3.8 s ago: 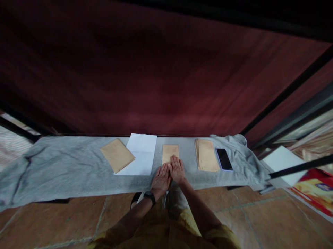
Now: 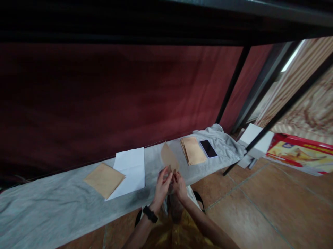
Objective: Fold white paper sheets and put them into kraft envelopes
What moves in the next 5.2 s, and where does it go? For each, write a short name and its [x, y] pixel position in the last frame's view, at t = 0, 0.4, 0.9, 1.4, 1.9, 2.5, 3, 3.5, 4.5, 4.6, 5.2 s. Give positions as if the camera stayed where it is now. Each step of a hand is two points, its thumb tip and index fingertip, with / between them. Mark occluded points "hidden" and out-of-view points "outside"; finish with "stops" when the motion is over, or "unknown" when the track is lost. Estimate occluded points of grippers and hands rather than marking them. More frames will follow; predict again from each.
kraft envelope: [170, 158] [169, 166] [165, 165] stops
left hand: [170, 175]/[167, 169] [169, 180]/[162, 173] [161, 183]/[159, 174] [169, 177]/[168, 168] [170, 165]/[169, 157] [170, 160]/[169, 156] [170, 170]/[171, 162] [168, 182]/[171, 172] [170, 196]/[170, 182] [170, 197]/[170, 182] [166, 201]/[165, 185]
right hand: [174, 176]/[169, 176] [170, 178]/[169, 186] [172, 183]/[169, 175] [171, 183]/[171, 174] [171, 183]/[171, 172] [171, 183]/[172, 172] [170, 184]/[171, 173] [172, 184]/[171, 173] [172, 191]/[169, 179] [173, 190]/[170, 179] [171, 193]/[168, 182]

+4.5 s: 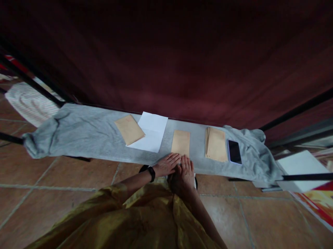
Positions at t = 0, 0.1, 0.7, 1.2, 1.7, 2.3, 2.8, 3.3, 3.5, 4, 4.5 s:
left hand: [176, 171]/[182, 160] [176, 172]/[181, 160] [172, 173]/[176, 160] [172, 171]/[176, 160] [171, 170]/[178, 161] [171, 169]/[178, 162] [172, 169]/[178, 162] [176, 166]/[179, 155] [180, 157]/[182, 148] [185, 144]/[185, 137] [182, 148]/[184, 141]
right hand: [180, 168]/[182, 157] [181, 168]/[183, 158] [179, 170]/[180, 160] [177, 160]/[178, 152] [176, 146]/[178, 139] [179, 140]/[183, 135] [178, 156]/[180, 148] [182, 160]/[184, 152] stops

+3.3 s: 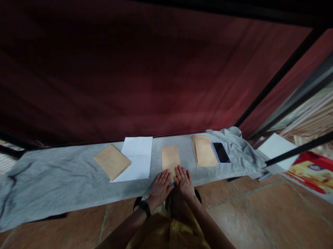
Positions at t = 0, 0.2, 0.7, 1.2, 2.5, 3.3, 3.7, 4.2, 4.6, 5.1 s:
kraft envelope: [171, 160] [171, 160] [171, 160] [171, 160] [171, 164] [184, 161] [205, 150] [206, 150] [206, 151] [204, 152]
left hand: [172, 187]/[172, 174] [174, 175]/[173, 165] [175, 160]/[174, 152] [174, 165]/[174, 157] [167, 178]/[166, 170] [181, 179]/[180, 174] [162, 177]/[165, 172] [159, 179]/[165, 172] [160, 180]/[165, 172] [161, 181]/[166, 174]

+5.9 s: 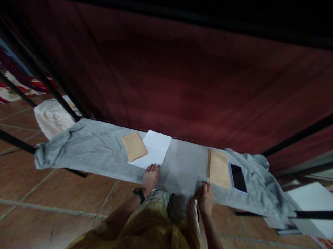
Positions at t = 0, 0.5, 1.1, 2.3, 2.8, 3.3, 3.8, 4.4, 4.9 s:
creased white paper sheet: [154, 149] [155, 150] [176, 159] [182, 160] stops
left hand: [156, 172]/[159, 167] [154, 169]/[153, 171] [185, 185]/[188, 185] [184, 179]/[183, 181] [184, 180]/[183, 182] [182, 182]/[183, 185] [181, 184]/[184, 186] [183, 178]/[183, 180] [184, 178]/[183, 181]
right hand: [202, 189]/[201, 183] [204, 191]/[201, 183] [202, 189]/[200, 183] [191, 179]/[188, 176] [185, 181]/[182, 181] [185, 182]/[182, 184] [185, 184]/[183, 186] [187, 179]/[184, 180] [186, 179]/[183, 180]

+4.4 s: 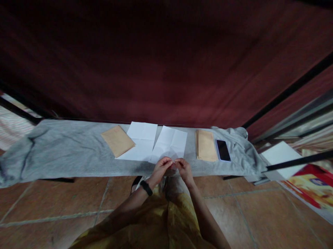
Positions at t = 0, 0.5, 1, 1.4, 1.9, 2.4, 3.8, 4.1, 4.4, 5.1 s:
left hand: [172, 162]/[172, 164] [173, 162]/[173, 165] [172, 165]/[174, 166] [171, 166]/[174, 168] [168, 164]/[166, 165] [170, 162]/[169, 165] [172, 161]/[171, 164] [172, 162]/[170, 164] [166, 160]/[164, 162] [159, 155]/[160, 151]
right hand: [176, 163]/[174, 164] [175, 163]/[173, 164] [175, 165]/[173, 166] [175, 167]/[174, 167] [183, 168]/[182, 172] [175, 165]/[173, 164] [178, 165]/[176, 165] [177, 166]/[177, 169] [179, 167]/[177, 162] [183, 168]/[179, 166]

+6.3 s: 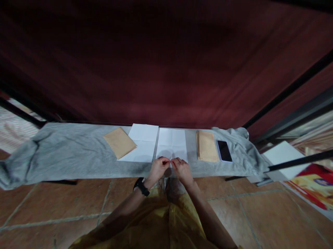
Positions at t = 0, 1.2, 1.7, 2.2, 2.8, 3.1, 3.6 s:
left hand: [168, 163]/[171, 164] [170, 160]/[171, 161] [164, 160]/[166, 154] [170, 161]/[171, 153] [165, 153]/[163, 144] [177, 141]/[176, 135] [168, 140]/[168, 135]
right hand: [172, 163]/[171, 163] [181, 163]/[180, 163] [208, 190]/[204, 188] [186, 162]/[183, 156] [178, 154]/[181, 146] [178, 153]/[181, 146] [172, 139]/[172, 134]

